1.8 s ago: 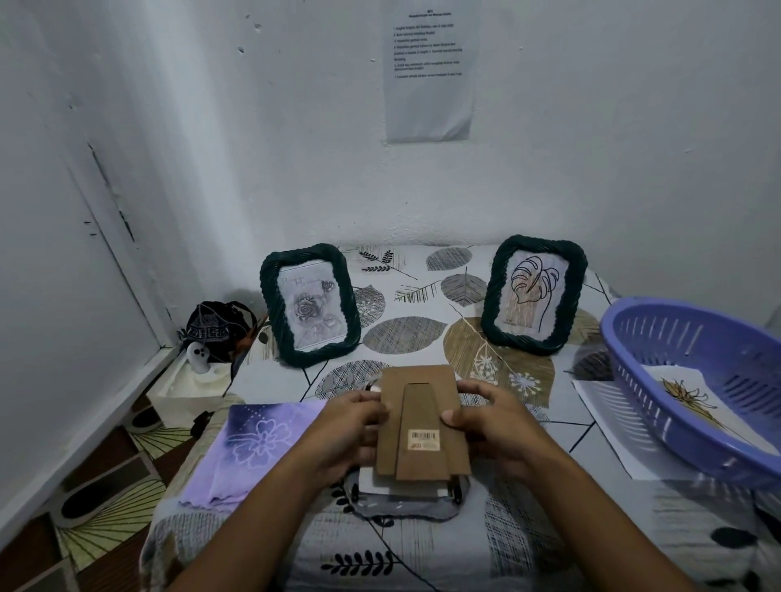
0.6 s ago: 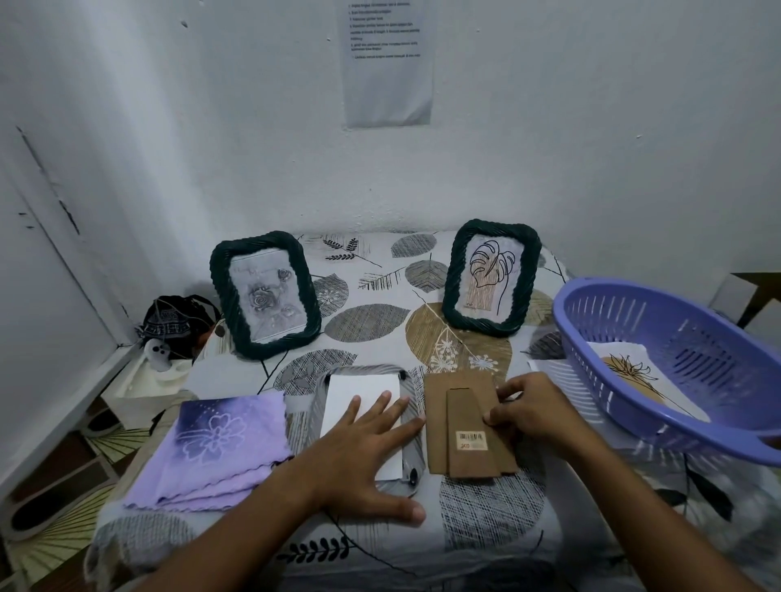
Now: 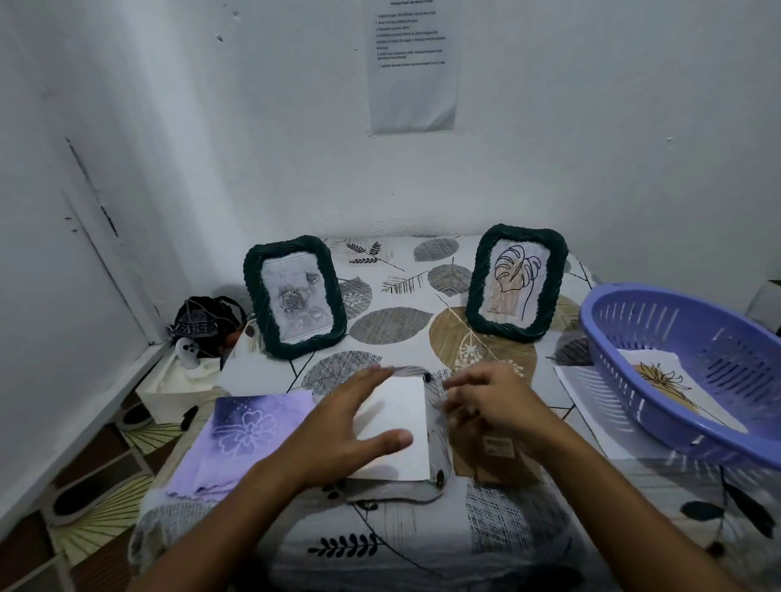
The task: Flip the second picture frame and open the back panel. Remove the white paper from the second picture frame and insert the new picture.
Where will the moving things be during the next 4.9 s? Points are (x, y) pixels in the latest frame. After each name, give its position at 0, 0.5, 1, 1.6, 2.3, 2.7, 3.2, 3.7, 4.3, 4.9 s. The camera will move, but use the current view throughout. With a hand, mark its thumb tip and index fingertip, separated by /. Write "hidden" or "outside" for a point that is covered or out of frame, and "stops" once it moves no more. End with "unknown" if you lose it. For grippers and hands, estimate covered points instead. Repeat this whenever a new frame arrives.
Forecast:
white paper sheet: (395, 424) (395, 424) (385, 423) (407, 407) (572, 391) (607, 405) (603, 423) stops
tan flower picture: (671, 387) (671, 387) (671, 387) (671, 387) (671, 387) (671, 387) (671, 387) (699, 388) (707, 376) outside
purple plastic basket: (689, 370) (689, 370) (689, 370) (689, 370) (717, 376) (719, 375) (687, 374) stops
left hand: (411, 436)/(399, 364) (393, 444)/(371, 369) (388, 444)/(369, 368) (373, 394)/(361, 363) (539, 388)/(518, 345) (581, 397)/(552, 350) (585, 371)/(562, 355) (638, 366)/(616, 347) (637, 362)/(614, 344) (674, 288)/(680, 301)
right hand: (459, 397)/(446, 388) (432, 418)/(430, 413) (418, 414)/(427, 412) (440, 397)/(444, 397) (620, 371)/(615, 343) (631, 354)/(623, 329) (626, 348)/(631, 334) (696, 414)/(716, 388) (701, 375)/(716, 377) (679, 302)/(660, 314)

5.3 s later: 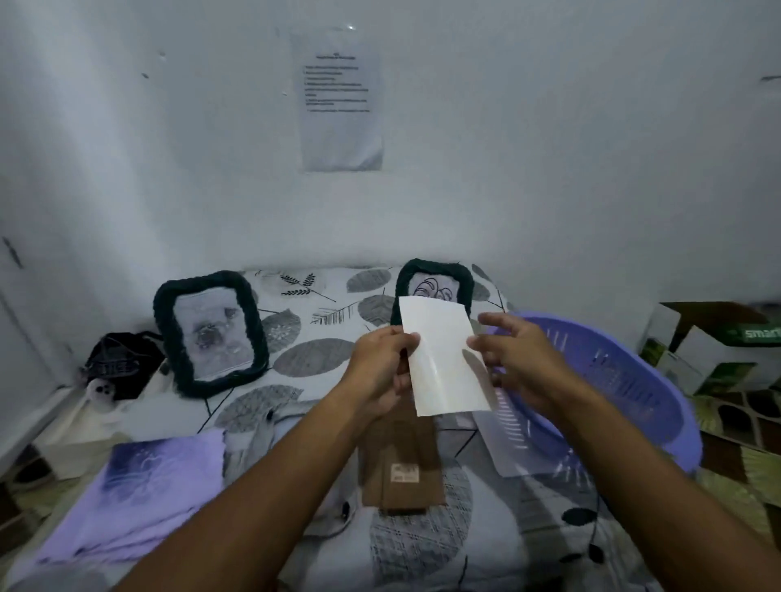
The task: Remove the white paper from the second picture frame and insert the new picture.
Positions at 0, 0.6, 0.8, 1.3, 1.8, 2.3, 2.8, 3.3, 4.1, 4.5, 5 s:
brown cardboard back panel: (402, 456) (402, 456) (402, 456) (402, 456) (402, 456) (402, 456) (402, 456) (402, 456) (402, 456) (413, 447) (394, 425)
tan flower picture: (444, 356) (268, 449) (259, 459) (259, 470) (257, 467) (254, 465) (255, 466) (253, 465) (272, 463) stops
left hand: (417, 341)/(423, 339) (277, 468)/(286, 414) (271, 497)/(288, 434) (272, 501)/(284, 445) (266, 506)/(279, 430) (263, 510)/(281, 427) (263, 509)/(283, 427) (261, 506)/(282, 426) (425, 476)/(405, 387) (427, 461)/(404, 381) (312, 462)/(318, 414)
right hand: (469, 340)/(471, 319) (328, 440)/(329, 421) (321, 448)/(324, 431) (324, 458)/(322, 425) (316, 497)/(318, 439) (321, 502)/(318, 444) (327, 503)/(318, 442) (324, 501)/(318, 438) (443, 428)/(436, 412) (438, 443)/(437, 410) (417, 422)/(413, 390)

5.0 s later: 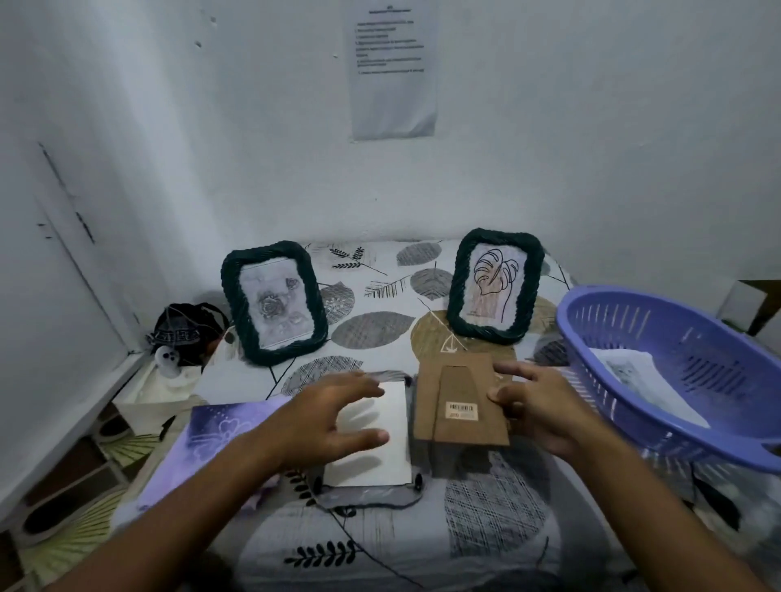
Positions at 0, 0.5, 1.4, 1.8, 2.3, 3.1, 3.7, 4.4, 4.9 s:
brown cardboard back panel: (460, 400) (373, 425) (373, 427) (371, 428) (370, 436) (369, 436) (389, 433) stops
left hand: (390, 432)/(387, 385) (328, 498)/(351, 420) (325, 465)/(333, 396) (331, 466)/(341, 416) (333, 480)/(341, 425) (334, 465)/(338, 428) (325, 386)/(328, 377) (341, 395)/(345, 389) (346, 381)/(355, 371)
right hand: (489, 398)/(484, 365) (402, 421)/(397, 391) (403, 424)/(399, 390) (403, 421)/(401, 388) (395, 428)/(399, 389) (393, 432)/(399, 409) (425, 404)/(423, 407) (442, 409)/(434, 411) (430, 373)/(420, 360)

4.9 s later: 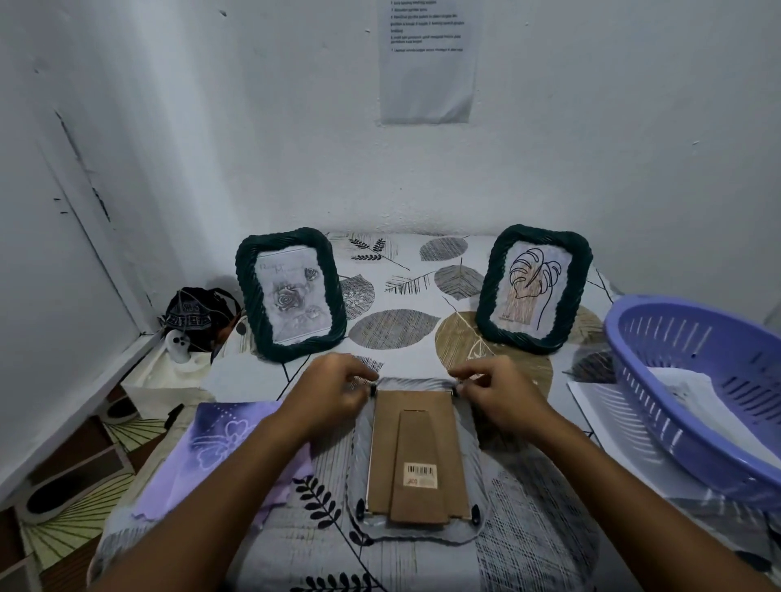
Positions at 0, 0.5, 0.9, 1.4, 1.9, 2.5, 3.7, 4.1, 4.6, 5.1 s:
left hand: (366, 386)/(376, 375) (374, 389)/(380, 382) (373, 390)/(380, 381) (374, 392)/(381, 384) (379, 391)/(380, 384) (376, 389)/(382, 384) (378, 395)/(383, 384) (380, 391)/(383, 382) (382, 472)/(377, 454) (391, 546)/(365, 505)
right hand: (460, 383)/(449, 367) (459, 394)/(447, 378) (456, 393)/(446, 382) (452, 391)/(444, 383) (450, 392)/(444, 385) (449, 392)/(444, 387) (453, 389)/(446, 387) (452, 390)/(445, 384) (469, 462)/(465, 447) (451, 530)/(471, 496)

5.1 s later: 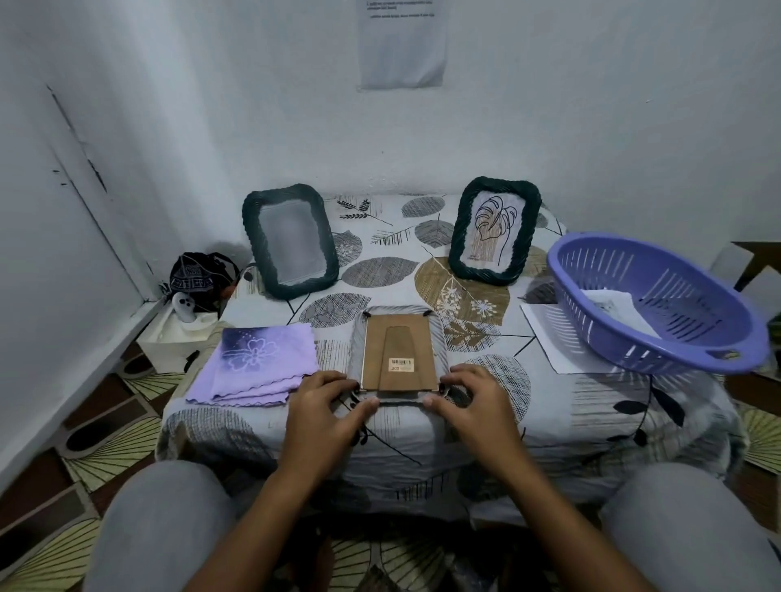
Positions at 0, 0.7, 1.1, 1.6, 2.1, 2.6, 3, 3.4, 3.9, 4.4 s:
brown cardboard back panel: (399, 353) (399, 353) (399, 353) (399, 353) (399, 353) (399, 353) (399, 353) (399, 353) (417, 316) hidden
gray picture frame: (399, 356) (399, 356) (399, 356) (399, 356) (399, 356) (399, 356) (399, 356) (399, 354) (422, 312) (427, 259)
left hand: (379, 399)/(360, 385) (380, 395)/(365, 381) (382, 398)/(365, 381) (379, 398)/(362, 375) (380, 398)/(366, 382) (379, 398)/(365, 381) (363, 351)/(352, 335) (367, 332)/(361, 320) (397, 292)/(396, 294) (414, 255)/(410, 261)
right hand: (423, 395)/(438, 376) (424, 396)/(433, 373) (425, 397)/(431, 373) (426, 396)/(436, 369) (424, 399)/(431, 378) (425, 398)/(430, 376) (449, 351)/(450, 335) (450, 350)/(443, 339) (441, 299)/(440, 283) (405, 268)/(413, 250)

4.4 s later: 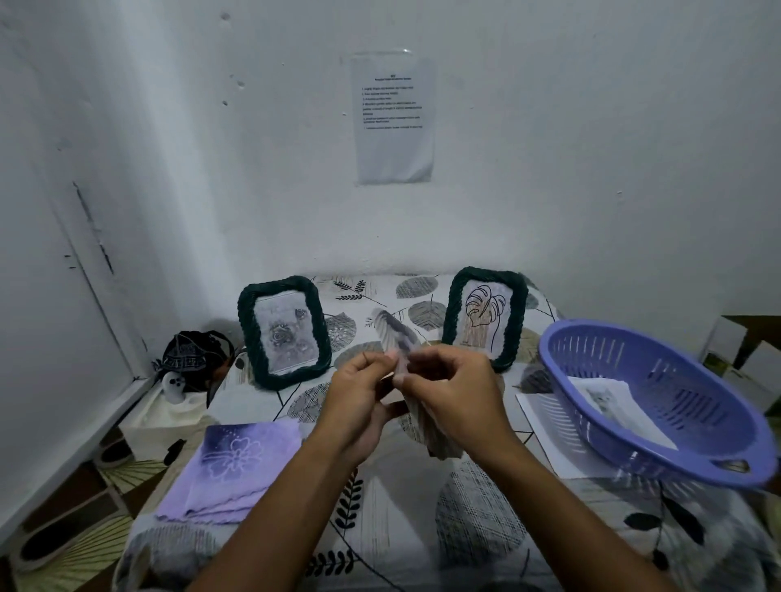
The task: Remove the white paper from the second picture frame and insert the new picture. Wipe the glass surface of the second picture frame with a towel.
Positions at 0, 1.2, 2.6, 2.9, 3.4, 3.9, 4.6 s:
gray picture frame: (412, 372) (405, 441) (390, 452) stops
purple floral towel: (234, 469) (234, 469) (234, 469) (230, 469) (225, 470) (317, 416) (437, 407)
left hand: (402, 358)/(398, 366) (351, 404)/(362, 426) (277, 430)/(269, 411) (209, 516)/(189, 435) (208, 543)/(184, 445) (261, 511)/(249, 416) (390, 508)/(366, 405)
right hand: (392, 375)/(400, 356) (457, 391)/(441, 413) (346, 421)/(340, 408) (262, 433)/(289, 408) (260, 452)/(284, 434) (340, 382)/(336, 380) (417, 384)/(431, 389)

